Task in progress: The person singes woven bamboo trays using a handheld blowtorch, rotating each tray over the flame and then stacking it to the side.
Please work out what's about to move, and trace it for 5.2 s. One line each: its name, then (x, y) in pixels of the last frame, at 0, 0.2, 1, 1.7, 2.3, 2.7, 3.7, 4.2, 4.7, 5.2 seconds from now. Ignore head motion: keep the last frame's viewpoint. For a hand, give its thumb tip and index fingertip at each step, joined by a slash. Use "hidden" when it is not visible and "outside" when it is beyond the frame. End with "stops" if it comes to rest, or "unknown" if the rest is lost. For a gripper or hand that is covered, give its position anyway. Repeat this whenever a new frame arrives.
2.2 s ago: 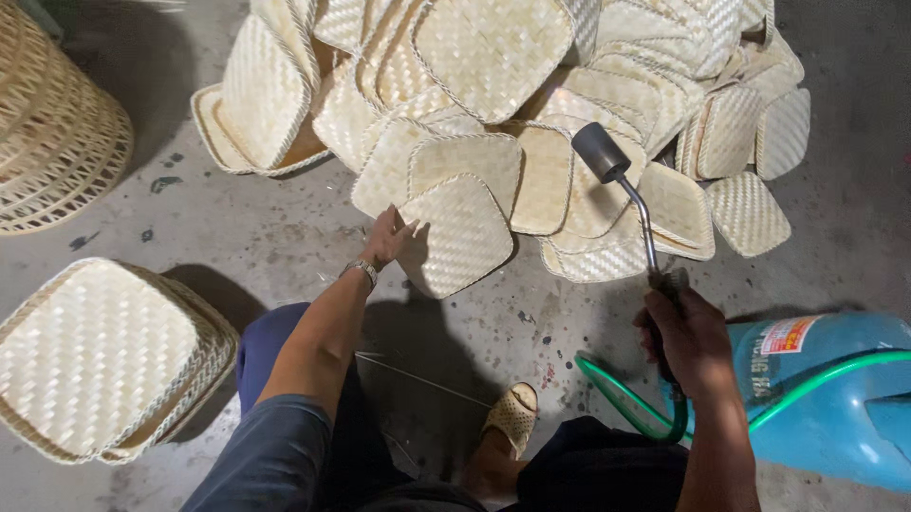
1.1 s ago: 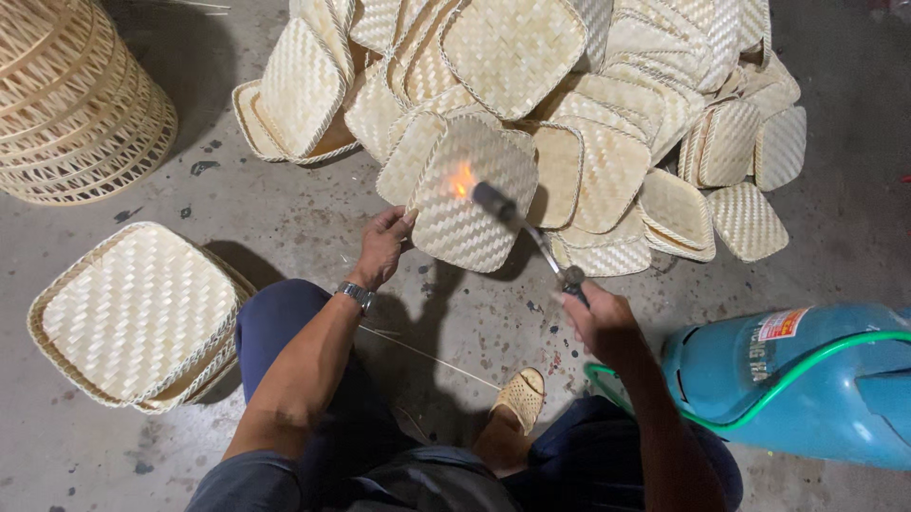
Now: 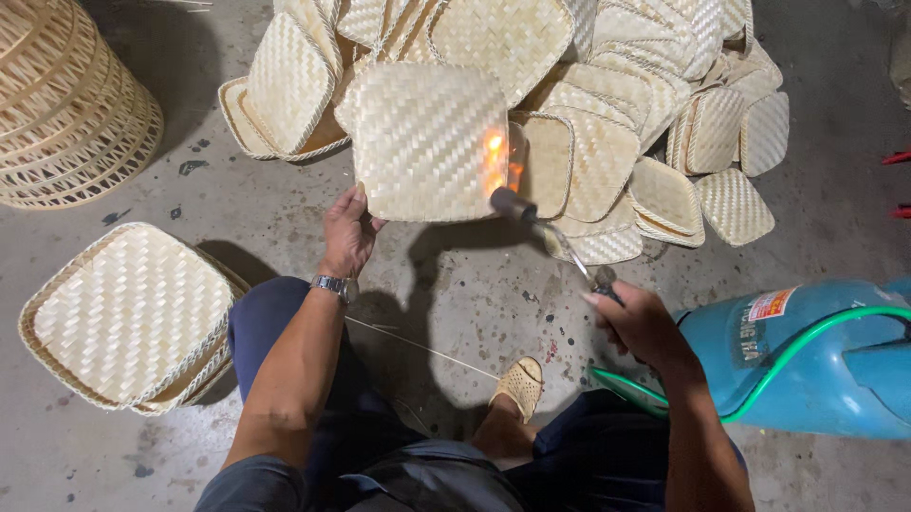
handheld gas blowtorch: (569, 252) (554, 262) (584, 246) (608, 205) (609, 171) (593, 167) (501, 241) (495, 265) (514, 257) (572, 238)
square woven bamboo tray: (430, 142) (421, 136) (417, 117) (441, 173) (476, 175) (496, 191) (450, 198) (394, 134) (374, 125) (386, 122)
left hand: (361, 191)/(369, 184) (357, 190)/(367, 183) (318, 150)/(328, 142) (356, 165)/(367, 156) (443, 230)/(438, 215) (506, 296)/(516, 269) (379, 198)/(390, 204) (323, 171)/(330, 166) (302, 174)/(306, 169) (284, 144)/(295, 145)
right hand: (591, 297)/(605, 319) (575, 306)/(591, 326) (616, 291)/(622, 312) (621, 244)/(629, 265) (582, 233)/(595, 247) (533, 226)/(554, 243) (521, 287)/(525, 301) (528, 311)/(536, 316) (539, 299)/(548, 308) (593, 276)/(597, 300)

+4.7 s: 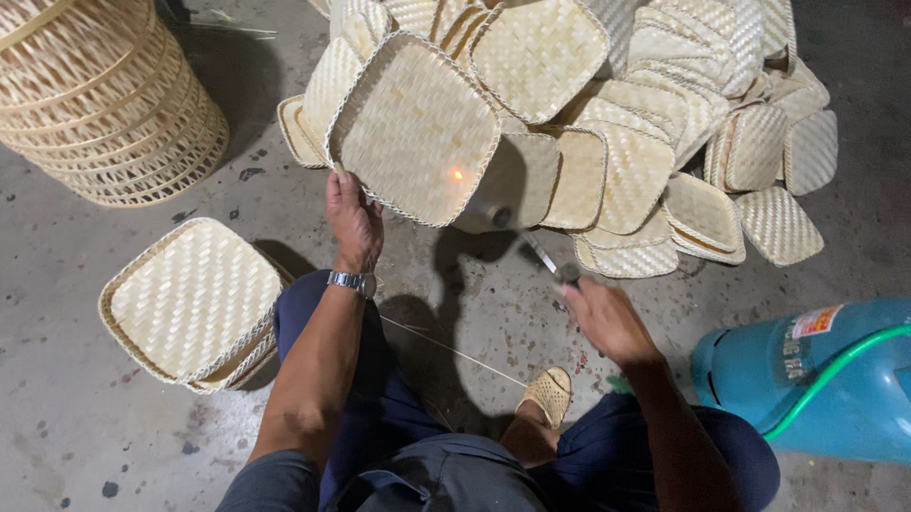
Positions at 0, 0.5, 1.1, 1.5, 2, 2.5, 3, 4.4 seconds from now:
handheld gas blowtorch: (539, 255) (597, 237) (619, 246) (636, 230) (624, 194) (573, 149) (677, 158) (597, 182)
square woven bamboo tray: (413, 129) (423, 128) (418, 136) (434, 158) (481, 216) (506, 259) (531, 215) (482, 171)
left hand: (345, 173)/(349, 169) (331, 146)/(341, 147) (321, 94)/(335, 89) (349, 89)/(368, 99) (429, 144)/(434, 149) (547, 218)/(535, 212) (462, 284)/(480, 280) (418, 213)/(422, 198)
right hand: (563, 295)/(572, 305) (617, 274)/(620, 299) (660, 280)/(660, 306) (670, 263)/(667, 293) (633, 234)/(631, 257) (567, 226)/(588, 211) (632, 204)/(649, 210) (604, 227)/(603, 241)

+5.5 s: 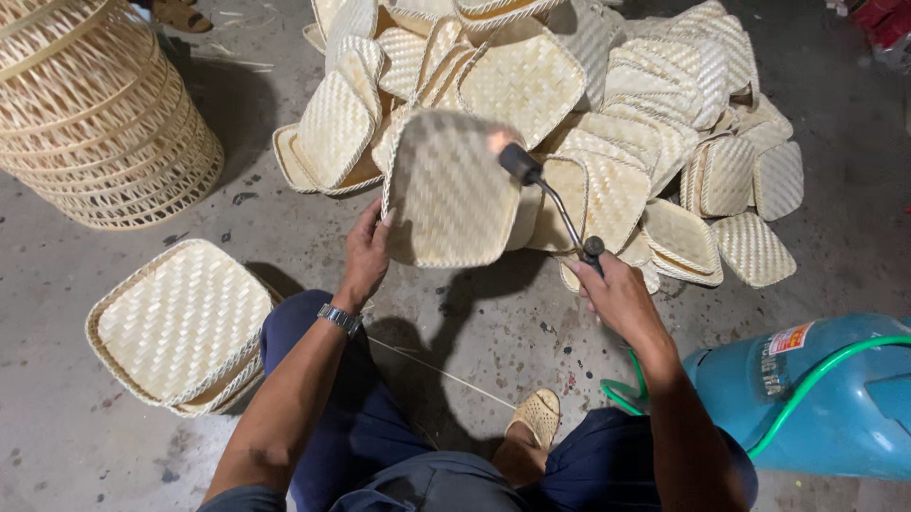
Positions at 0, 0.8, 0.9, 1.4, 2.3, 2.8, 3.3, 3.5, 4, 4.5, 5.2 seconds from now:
handheld gas blowtorch: (568, 222) (628, 214) (622, 216) (584, 218) (548, 238) (504, 262) (504, 285) (530, 266) (554, 233) (587, 217) (564, 229)
square woven bamboo tray: (451, 189) (477, 254) (488, 263) (502, 270) (453, 215) (435, 201) (375, 159) (375, 157) (404, 184) (290, 139) (172, 302)
left hand: (390, 216)/(388, 194) (405, 214)/(412, 200) (412, 219)/(419, 208) (548, 355)/(547, 311) (404, 213)/(410, 197) (373, 201)/(380, 189) (305, 198)/(310, 176) (299, 196)/(303, 176) (320, 193)/(329, 183) (277, 201)/(274, 185) (242, 328)/(249, 312)
right hand: (580, 265)/(589, 280) (601, 265)/(614, 267) (595, 266)/(603, 267) (551, 263)/(572, 268) (556, 288)/(562, 305) (526, 297)/(538, 318) (529, 324)/(547, 339) (545, 313)/(559, 334) (565, 275)/(575, 300) (599, 268)/(604, 288) (577, 274)/(587, 291)

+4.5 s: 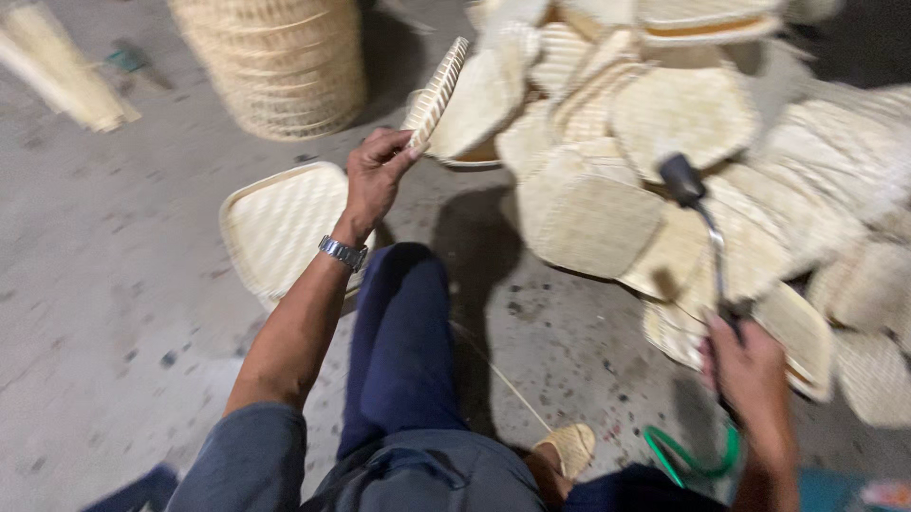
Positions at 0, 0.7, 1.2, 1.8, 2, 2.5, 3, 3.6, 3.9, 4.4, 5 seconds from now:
handheld gas blowtorch: (717, 263) (683, 267) (701, 268) (695, 276) (698, 274) (755, 281) (805, 284) (787, 291) (769, 294) (688, 277) (696, 290)
square woven bamboo tray: (438, 97) (289, 212) (305, 218) (302, 219) (303, 218) (271, 222) stops
square woven bamboo tray: (598, 225) (598, 225) (598, 225) (598, 225) (598, 225) (598, 225) (598, 225) (596, 238) (605, 245) (562, 175) (537, 173)
left hand: (416, 151)/(418, 135) (338, 255)/(348, 243) (352, 261)/(358, 244) (260, 265)/(252, 274) (285, 251)/(242, 236) (386, 238)/(392, 224) (560, 207)/(540, 174) (576, 243)/(562, 238) (580, 244)/(588, 232) (527, 168)/(530, 149) (492, 153)/(496, 135)
right hand: (713, 321)/(709, 344) (682, 319)/(685, 340) (698, 326)/(699, 339) (694, 329)/(693, 345) (698, 330)/(696, 347) (745, 335)/(738, 345) (782, 335)/(767, 357) (766, 347)/(752, 367) (752, 347)/(744, 368) (693, 341)/(687, 360) (696, 344)/(695, 370)

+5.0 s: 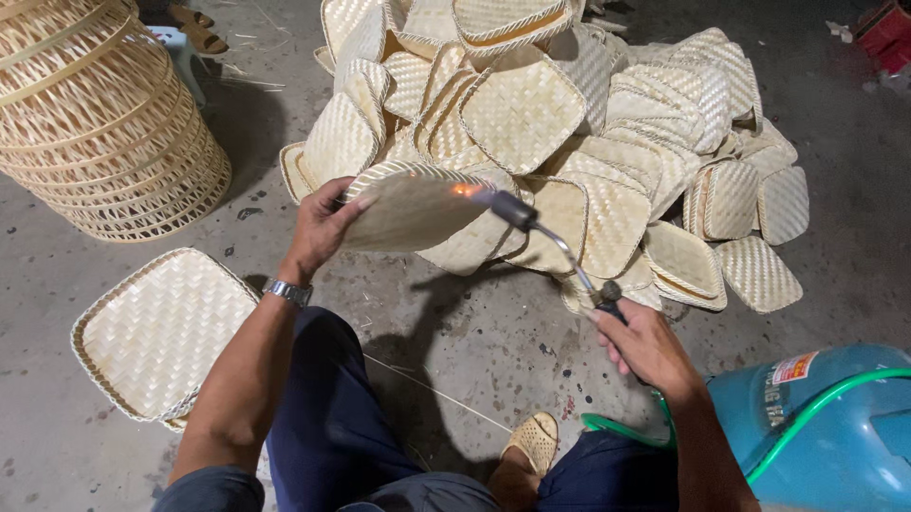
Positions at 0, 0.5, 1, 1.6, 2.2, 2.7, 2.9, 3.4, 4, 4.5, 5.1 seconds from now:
handheld gas blowtorch: (576, 269) (578, 271) (556, 293) (543, 248) (622, 227) (602, 230) (619, 238) (514, 282) (512, 289) (550, 279) (571, 271)
square woven bamboo tray: (416, 208) (403, 206) (381, 176) (432, 211) (493, 254) (524, 316) (498, 302) (451, 231) (416, 166) (399, 157) (412, 181)
left hand: (367, 203)/(366, 185) (321, 185)/(335, 173) (295, 187)/(310, 172) (350, 216)/(368, 206) (418, 278)/(434, 271) (518, 258)/(523, 230) (487, 253)/(482, 258) (408, 231)/(420, 234) (353, 194)/(370, 178) (319, 181)/(340, 169) (322, 172)/(339, 170)
right hand: (591, 316)/(600, 337) (598, 321)/(610, 343) (582, 337)/(592, 357) (560, 306)/(562, 314) (590, 276)/(591, 265) (583, 291)/(585, 272) (603, 284)/(605, 282) (540, 320)/(549, 345) (537, 331)/(547, 356) (572, 316)/(582, 346) (591, 310)/(595, 341)

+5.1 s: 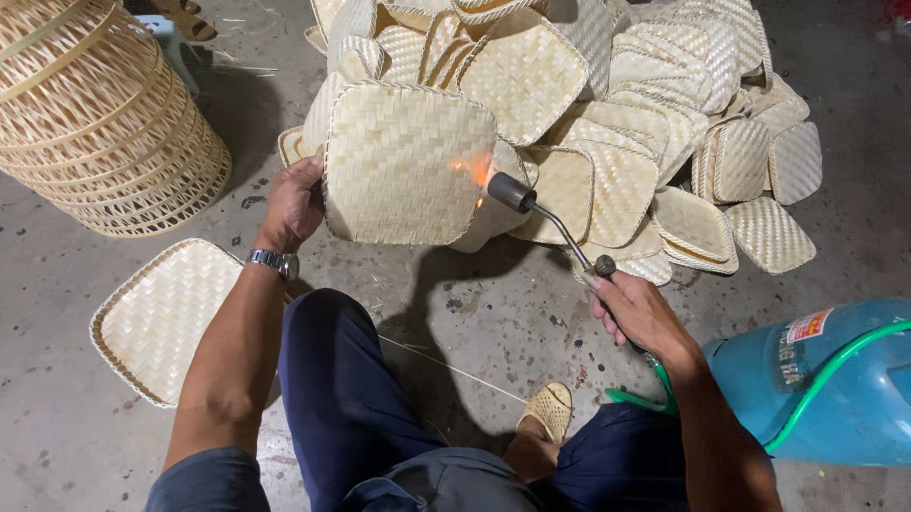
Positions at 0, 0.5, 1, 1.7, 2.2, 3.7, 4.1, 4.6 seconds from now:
handheld gas blowtorch: (572, 245) (559, 228) (531, 269) (554, 261) (573, 217) (559, 206) (506, 180) (601, 184)
square woven bamboo tray: (408, 164) (426, 195) (441, 194) (436, 176) (436, 182) (407, 161) (441, 178) (477, 211)
left hand: (318, 159)/(335, 156) (367, 179)/(375, 194) (371, 178)/(378, 190) (369, 177)/(378, 175) (375, 173)/(380, 184) (409, 254)/(414, 242) (442, 271)/(446, 259) (506, 305)/(511, 267)
right hand: (593, 282)/(600, 313) (583, 266)/(586, 295) (563, 300)/(569, 325) (574, 293)/(583, 319) (588, 250)/(592, 282) (573, 240)/(580, 268) (524, 224)/(530, 248) (560, 236)/(573, 249)

